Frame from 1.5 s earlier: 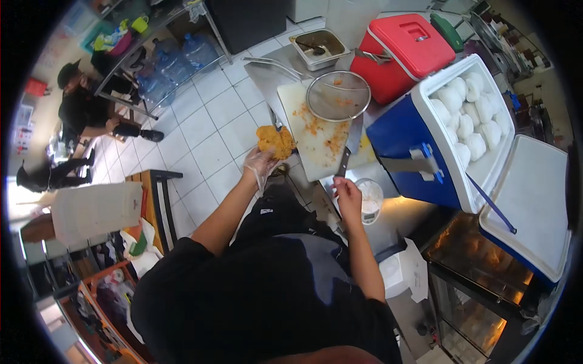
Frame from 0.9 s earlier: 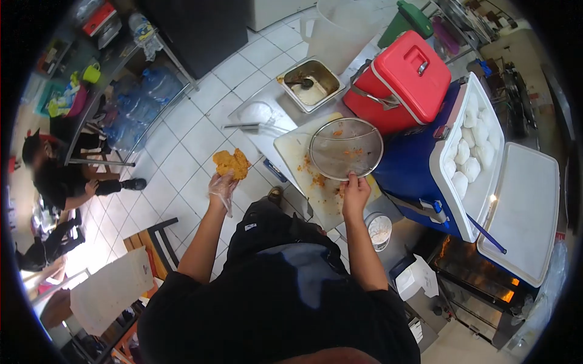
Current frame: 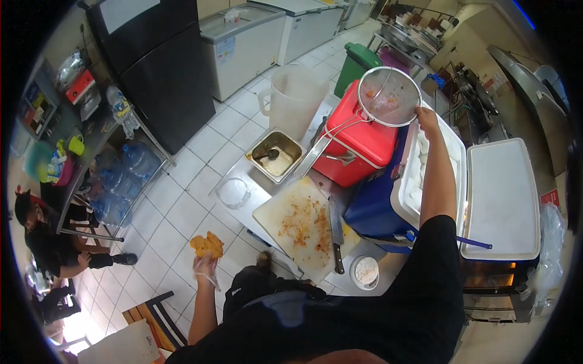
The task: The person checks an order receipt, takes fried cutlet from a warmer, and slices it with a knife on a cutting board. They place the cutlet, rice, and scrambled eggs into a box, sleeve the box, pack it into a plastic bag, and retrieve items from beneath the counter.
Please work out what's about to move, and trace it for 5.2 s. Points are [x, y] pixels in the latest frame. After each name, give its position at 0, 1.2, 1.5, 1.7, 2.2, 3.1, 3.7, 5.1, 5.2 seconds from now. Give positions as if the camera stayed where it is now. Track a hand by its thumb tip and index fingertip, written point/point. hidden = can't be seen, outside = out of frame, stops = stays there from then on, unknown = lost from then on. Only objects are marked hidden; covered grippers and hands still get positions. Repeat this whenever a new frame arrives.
breaded fried cutlet: [207, 246] [308, 222] [306, 222] [302, 231] [311, 232] [314, 234] stops
long-handled mesh strainer: [389, 96] [330, 167] stops
black-handled kitchen knife: [336, 233] [336, 229] [346, 236] [336, 247] [326, 244] [335, 248] [316, 241] [312, 240] [310, 241]
left hand: [208, 252]/[205, 246] [308, 233]/[302, 211] [308, 238]/[297, 209] [303, 242]/[293, 211] [312, 243]/[300, 218] [307, 252]/[301, 235] [336, 223]/[332, 216] [334, 215]/[337, 205] [331, 217]/[334, 206]
right hand: [415, 104]/[414, 111] [338, 259]/[345, 255] [341, 265]/[345, 259] [328, 271]/[328, 272] [326, 266]/[324, 273] [337, 268]/[334, 278] [323, 249]/[326, 261] [321, 251]/[325, 263] [319, 252]/[323, 263]

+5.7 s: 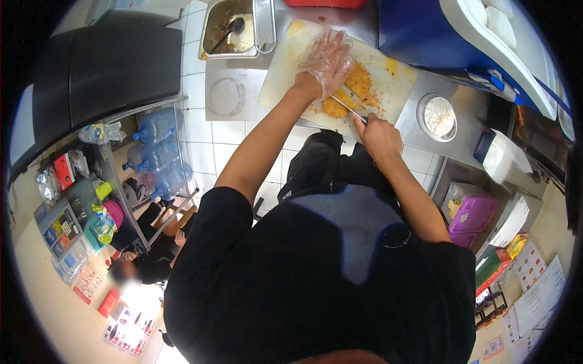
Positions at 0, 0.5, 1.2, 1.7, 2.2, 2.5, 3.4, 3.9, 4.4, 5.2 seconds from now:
black-handled kitchen knife: [343, 105] [352, 103] [362, 83] [378, 76] [368, 75] [370, 76] [352, 97] [352, 100] [349, 108] [379, 129]
left hand: [350, 65]/[347, 44] [346, 51]/[350, 42] [369, 57]/[369, 43] [386, 48]/[377, 44] [376, 49]/[371, 39] [382, 46]/[377, 38] [360, 65]/[361, 50] [358, 66]/[359, 49] [346, 73]/[343, 55] [332, 121]/[370, 89]
right hand: [354, 118]/[371, 126] [363, 115]/[379, 123] [369, 96]/[384, 107] [381, 88]/[395, 100] [373, 88]/[388, 100] [376, 90]/[390, 102] [361, 113]/[376, 122] [362, 120]/[378, 131] [357, 123]/[374, 130] [385, 152]/[379, 159]

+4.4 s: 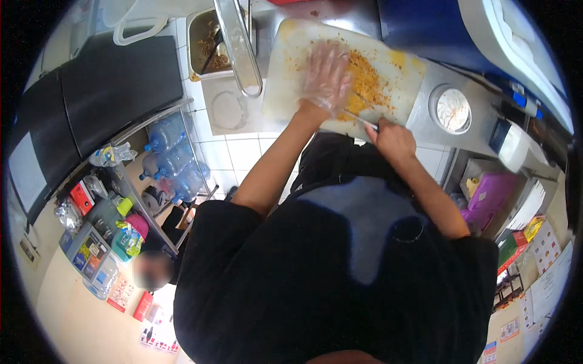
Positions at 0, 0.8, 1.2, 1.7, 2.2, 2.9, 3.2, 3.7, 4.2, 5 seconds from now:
breaded fried cutlet: [358, 86] [358, 86] [361, 90] [369, 81] [501, 181] [523, 157] [519, 153] [519, 153] [519, 153] [516, 176]
black-handled kitchen knife: [356, 116] [385, 127] [378, 121] [366, 120] [478, 204] [522, 228] [517, 193] [371, 84] [378, 87] [378, 87]
white paper takeout box: [516, 147] [516, 147] [516, 147] [516, 147] [516, 147] [516, 147] [516, 147] [516, 147] [518, 153] [511, 164]
left hand: [349, 77]/[343, 55] [340, 127]/[377, 90] [354, 119]/[374, 77] [381, 115]/[377, 62] [492, 202]/[515, 175] [519, 169]/[527, 155] [518, 172]/[519, 165] [373, 180]/[372, 167] [486, 165]/[483, 149] [500, 149]/[497, 140]
right hand: [366, 126]/[384, 130] [397, 153]/[392, 159] [388, 142]/[383, 149] [379, 130]/[373, 140] [484, 210]/[471, 217] [516, 242]/[511, 243] [509, 222]/[511, 219] [406, 120]/[404, 110] [514, 181]/[516, 177] [517, 187]/[525, 180]

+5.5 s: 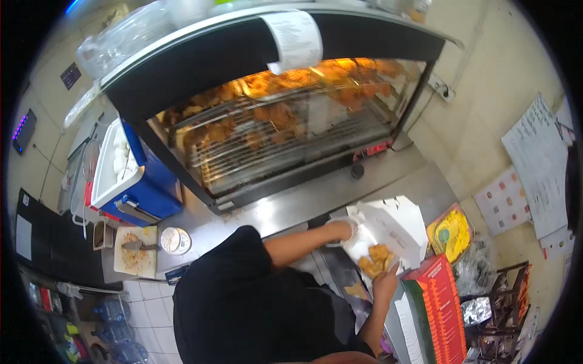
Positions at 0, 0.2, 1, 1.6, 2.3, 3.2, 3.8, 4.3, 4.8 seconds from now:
breaded fried cutlet: [375, 260] [383, 259] [390, 259] stops
white paper takeout box: [370, 252] [375, 252] [386, 251] stops
teal measuring scoop: [444, 236] [443, 236] [442, 236] [451, 231] [440, 231] [447, 240] [441, 233] [460, 232] [459, 238]
left hand: [351, 237]/[349, 236] [360, 236]/[360, 233] [424, 200]/[419, 202] [438, 228]/[431, 229] [428, 231]/[428, 232] [434, 230]/[432, 228] [426, 234]/[426, 231] [442, 196]/[439, 198] [374, 270]/[376, 257]
right hand: [382, 273]/[397, 263] [382, 282]/[392, 274] [444, 243]/[444, 245] [448, 235]/[447, 238] [441, 240]/[440, 241] [449, 248]/[448, 252] [445, 236]/[441, 240] [465, 241]/[458, 241] [462, 255]/[455, 250]

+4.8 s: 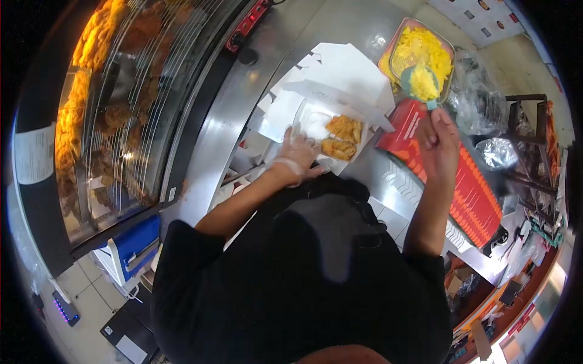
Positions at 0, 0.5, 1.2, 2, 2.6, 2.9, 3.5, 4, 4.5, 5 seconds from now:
teal measuring scoop: [420, 84] [364, 129] [329, 127] [319, 125] [324, 125] [325, 133] [355, 132] [405, 124] [412, 60] [412, 60]
portion of scrambled eggs: [423, 83] [357, 126] [308, 133] stops
left hand: [323, 167]/[318, 146] [314, 170]/[315, 140] [309, 156]/[291, 117] [301, 158]/[289, 121] [299, 161]/[300, 131] [300, 153]/[297, 125] [315, 157]/[311, 128] [321, 168]/[315, 141] [270, 162]/[260, 153] [259, 196]/[253, 193]
right hand: [435, 113]/[420, 106] [346, 157]/[345, 151] [320, 154]/[322, 143] [311, 150]/[310, 141] [312, 154]/[312, 143] [318, 159]/[315, 147] [340, 159]/[343, 149] [402, 157]/[404, 152] [465, 88]/[466, 89] [480, 98]/[480, 97]

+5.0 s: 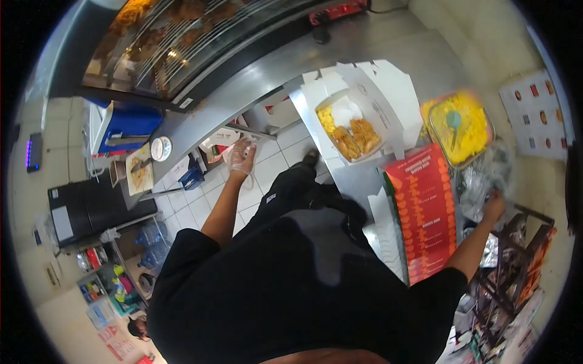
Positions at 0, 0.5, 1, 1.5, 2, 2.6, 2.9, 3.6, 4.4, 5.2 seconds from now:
small clear sauce packet: hidden hidden hidden hidden hidden hidden [484, 341] [483, 341] [463, 351] hidden
left hand: [255, 146]/[251, 142] [264, 130]/[262, 130] [256, 130]/[255, 129] [275, 124]/[277, 121] [285, 146]/[287, 142] [305, 188]/[300, 182] [311, 197]/[303, 194] [295, 181]/[290, 178] [283, 147]/[284, 146] [377, 133]/[390, 124]
right hand: [493, 192]/[495, 192] [490, 204]/[488, 208] [502, 234]/[506, 230] [369, 218]/[431, 254] [417, 264]/[430, 265] [476, 339]/[474, 339] [485, 334]/[482, 337] [487, 332]/[487, 340] [462, 351]/[464, 347] [362, 158]/[368, 154]

